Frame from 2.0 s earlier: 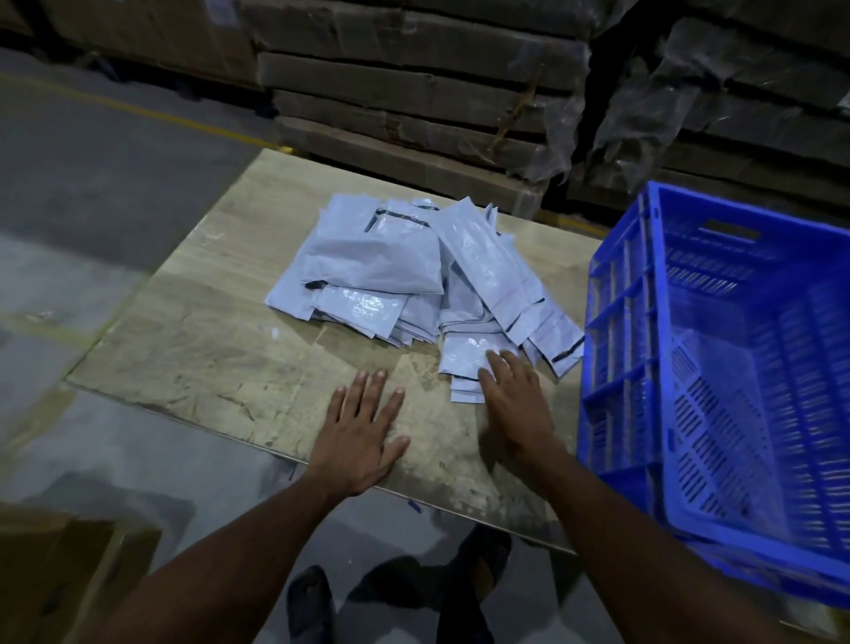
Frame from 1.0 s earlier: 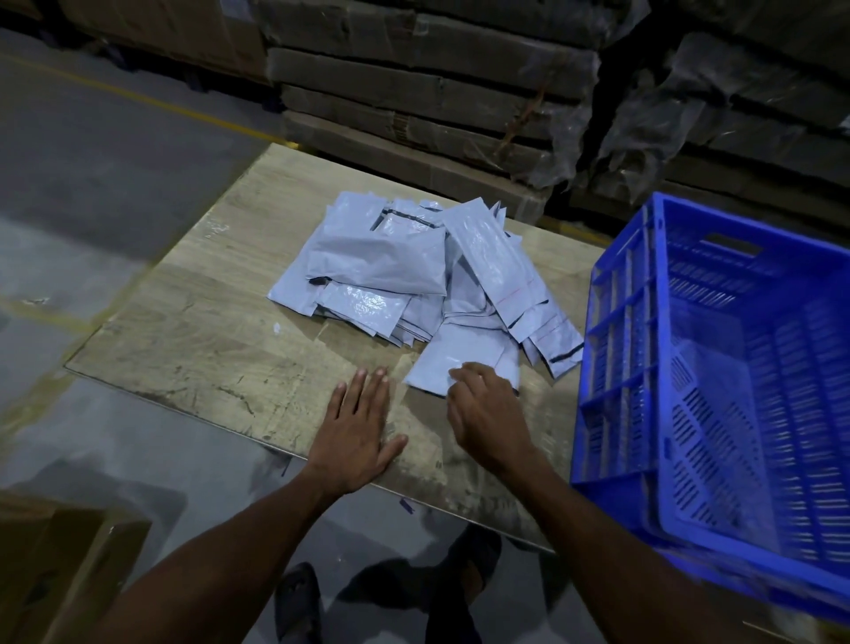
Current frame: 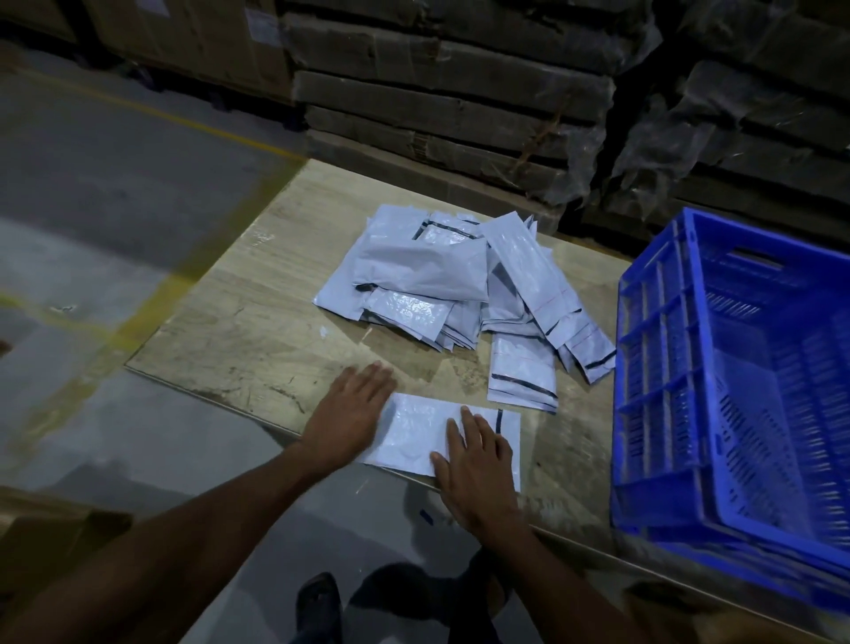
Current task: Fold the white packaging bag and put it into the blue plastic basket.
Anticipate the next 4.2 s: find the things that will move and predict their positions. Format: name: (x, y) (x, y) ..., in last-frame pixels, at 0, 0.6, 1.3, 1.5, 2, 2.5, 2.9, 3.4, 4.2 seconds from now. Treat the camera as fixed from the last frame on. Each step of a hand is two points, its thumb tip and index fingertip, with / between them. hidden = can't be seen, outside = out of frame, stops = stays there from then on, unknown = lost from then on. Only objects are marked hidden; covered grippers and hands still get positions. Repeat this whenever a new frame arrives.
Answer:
left hand: (373, 418)/(388, 386) (410, 441)/(416, 407) (412, 447)/(416, 406) (405, 437)/(407, 401) (375, 418)/(372, 394) (419, 442)/(412, 403) (410, 439)/(406, 403) (380, 458)/(406, 413) (408, 440)/(393, 380)
right hand: (439, 455)/(454, 435) (429, 449)/(440, 414) (454, 442)/(469, 411) (428, 444)/(434, 411) (453, 448)/(462, 412) (460, 459)/(485, 416) (443, 480)/(443, 465) (456, 476)/(439, 452) (472, 444)/(446, 426)

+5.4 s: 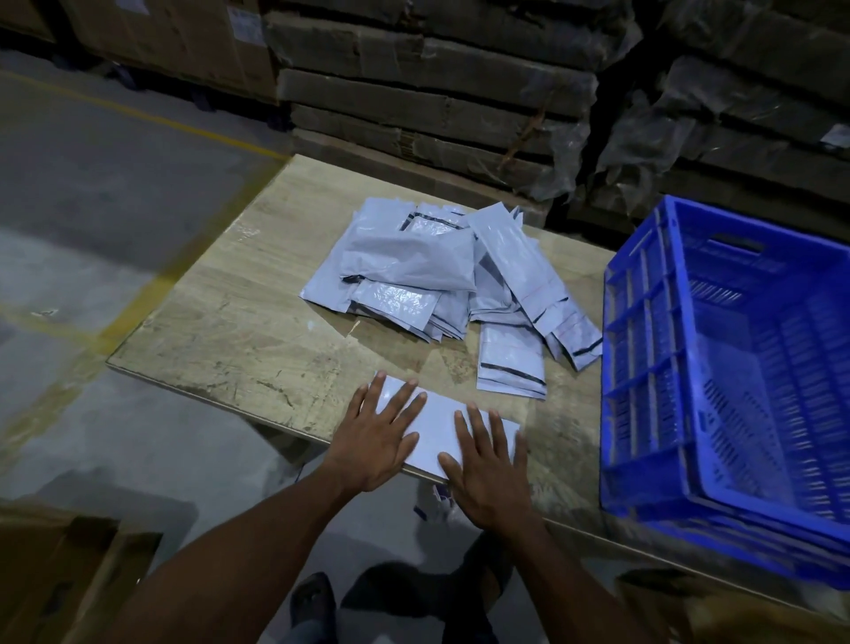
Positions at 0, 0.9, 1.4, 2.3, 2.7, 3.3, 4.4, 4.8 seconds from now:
white packaging bag: (442, 433) (443, 421) (464, 420) (809, 335) (699, 382) (682, 395) hidden hidden
left hand: (413, 434)/(414, 398) (379, 467)/(399, 411) (416, 419)/(435, 380) (542, 452)/(533, 372) (540, 455)/(529, 374) (541, 455)/(529, 377) (462, 420)/(447, 376) (460, 418)/(444, 376)
right hand: (446, 455)/(461, 413) (450, 441)/(452, 440) (463, 457)/(452, 445) (817, 344)/(799, 316) (712, 395)/(697, 383) (685, 363)/(678, 336) (528, 313)/(528, 278) (534, 312)/(532, 299)

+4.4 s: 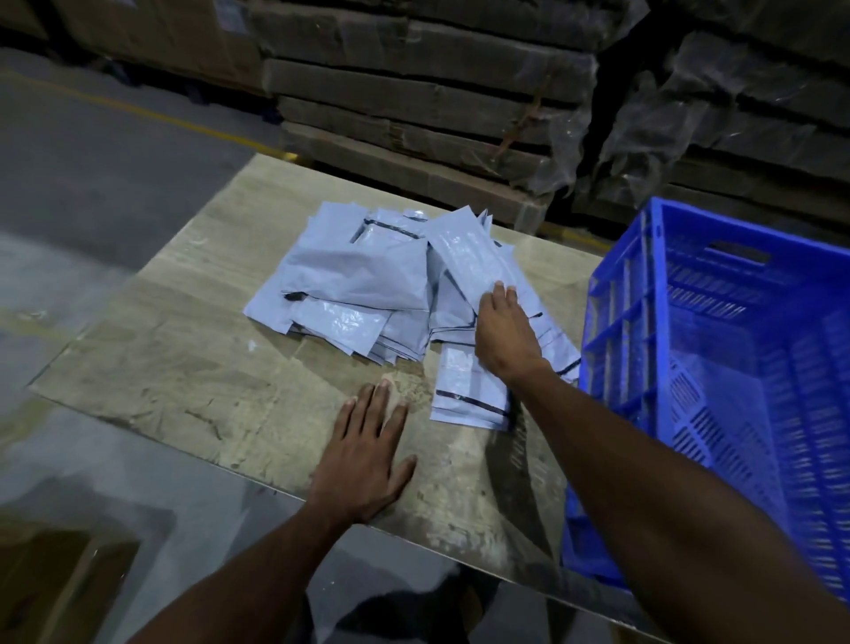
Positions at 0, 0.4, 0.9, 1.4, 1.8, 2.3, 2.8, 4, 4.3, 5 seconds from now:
white packaging bag: (481, 272) (487, 298) (389, 464) (390, 488) (395, 483) (398, 487) (398, 487) (395, 466) (392, 469) (394, 460)
left hand: (411, 455)/(398, 404) (408, 453)/(396, 403) (303, 466)/(307, 427) (368, 469)/(373, 435) (381, 484)/(383, 436) (380, 489)/(390, 443) (355, 490)/(358, 433) (345, 471)/(349, 420) (345, 471)/(348, 418) (349, 474)/(347, 408)
right hand: (491, 332)/(493, 293) (493, 334)/(494, 318) (420, 541)/(402, 515) (408, 505)/(415, 492) (394, 493)/(400, 450) (393, 497)/(424, 449) (394, 494)/(440, 449) (397, 494)/(424, 442) (367, 478)/(390, 430) (393, 502)/(402, 501)

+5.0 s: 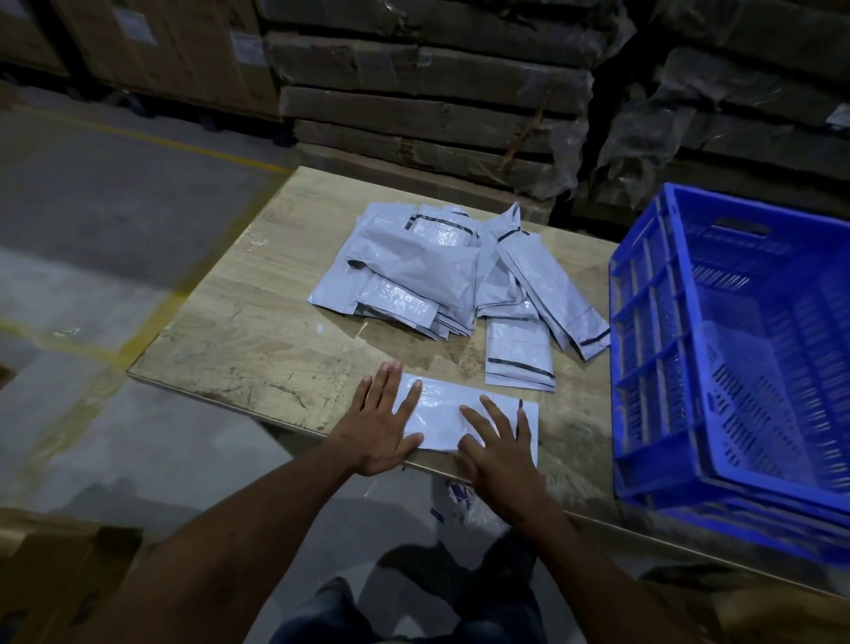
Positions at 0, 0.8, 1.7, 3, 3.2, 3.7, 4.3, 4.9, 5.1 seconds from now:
white packaging bag: (458, 420) (458, 389) (454, 426) (450, 427) (451, 423) (456, 415) (457, 388) (457, 426) (463, 416)
left hand: (423, 431)/(413, 376) (400, 426)/(377, 372) (432, 430)/(430, 405) (416, 441)/(413, 396) (415, 439)/(417, 388) (409, 447)/(408, 404) (410, 426)/(380, 365) (408, 410)/(401, 384) (425, 425)/(426, 390)
right hand: (461, 456)/(468, 456) (477, 430)/(466, 420) (441, 435)/(436, 402) (448, 445)/(462, 400) (454, 457)/(475, 406) (468, 445)/(467, 442) (477, 437)/(462, 425) (444, 448)/(451, 425) (442, 439)/(435, 394)

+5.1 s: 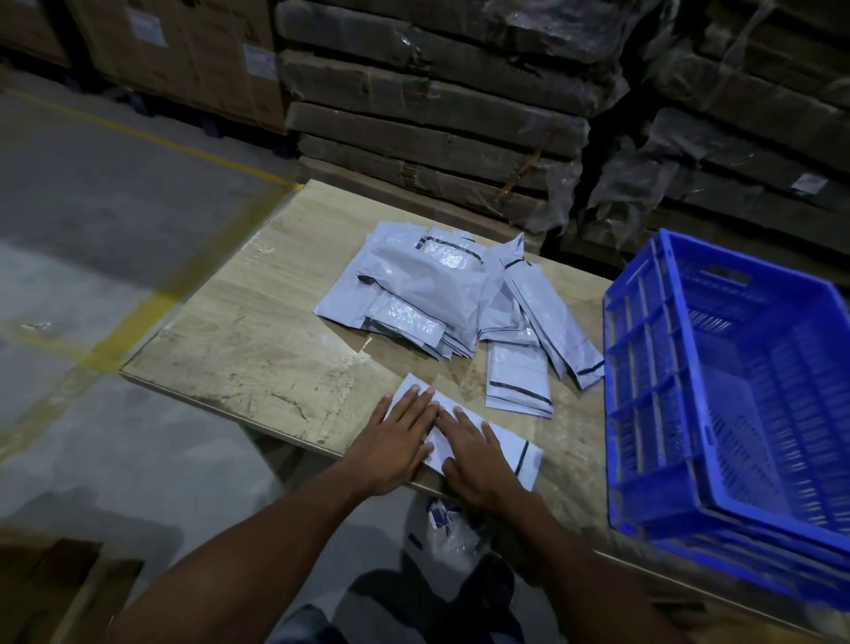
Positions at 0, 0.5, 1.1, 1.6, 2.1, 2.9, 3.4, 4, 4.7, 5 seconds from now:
white packaging bag: (465, 436) (466, 441) (465, 439) (475, 440) (600, 368) (723, 411) (681, 405) (698, 402) hidden hidden
left hand: (426, 443)/(428, 408) (432, 461)/(439, 412) (438, 459)/(438, 408) (410, 443)/(436, 412) (478, 455)/(463, 395) (536, 472)/(530, 393) (533, 473)/(531, 394) (540, 467)/(534, 390) (459, 431)/(448, 392) (458, 431)/(447, 393)
right hand: (445, 458)/(438, 412) (438, 474)/(455, 428) (449, 476)/(454, 477) (468, 512)/(441, 473) (601, 364)/(586, 348) (728, 411)/(703, 392) (672, 406)/(664, 388) (715, 341)/(717, 329) (563, 357)/(561, 336) (567, 348)/(563, 342)

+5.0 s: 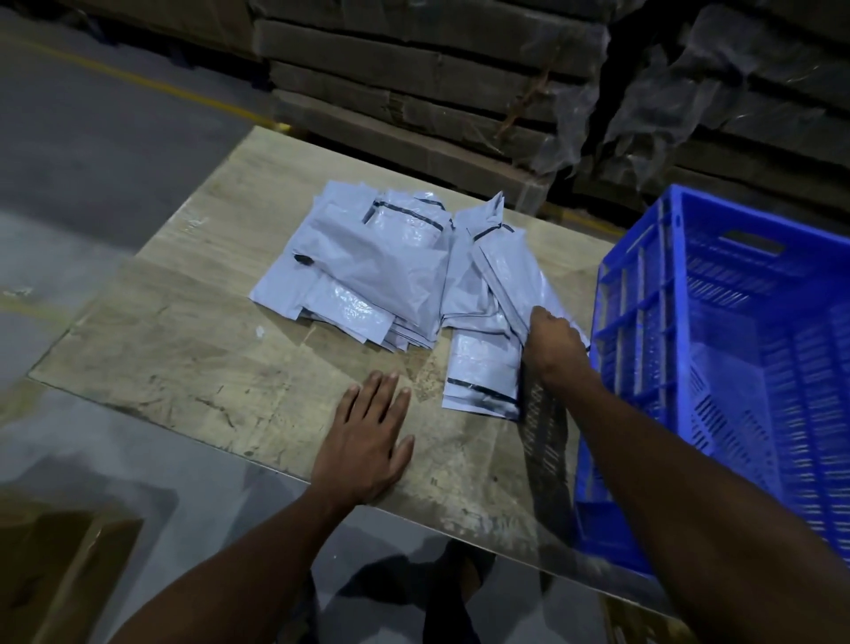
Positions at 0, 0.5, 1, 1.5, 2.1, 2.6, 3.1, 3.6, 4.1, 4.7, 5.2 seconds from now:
white packaging bag: (526, 292) (521, 299) (407, 450) (391, 460) (392, 461) (392, 459) (396, 457) (398, 454) (402, 458) (404, 456) (413, 444)
left hand: (408, 436)/(400, 391) (408, 435)/(399, 391) (309, 451)/(322, 404) (381, 459)/(392, 427) (381, 465)/(393, 423) (383, 466)/(393, 425) (364, 437)/(357, 393) (376, 451)/(385, 409) (364, 454)/(366, 405) (374, 471)/(369, 401) (361, 472)/(375, 422)
right hand: (542, 338)/(539, 329) (523, 338)/(530, 326) (417, 500)/(420, 467) (390, 469)/(403, 435) (392, 479)/(412, 437) (406, 491)/(443, 444) (417, 476)/(443, 433) (418, 481)/(443, 436) (374, 485)/(393, 435) (399, 507)/(403, 493) (418, 473)/(422, 470)

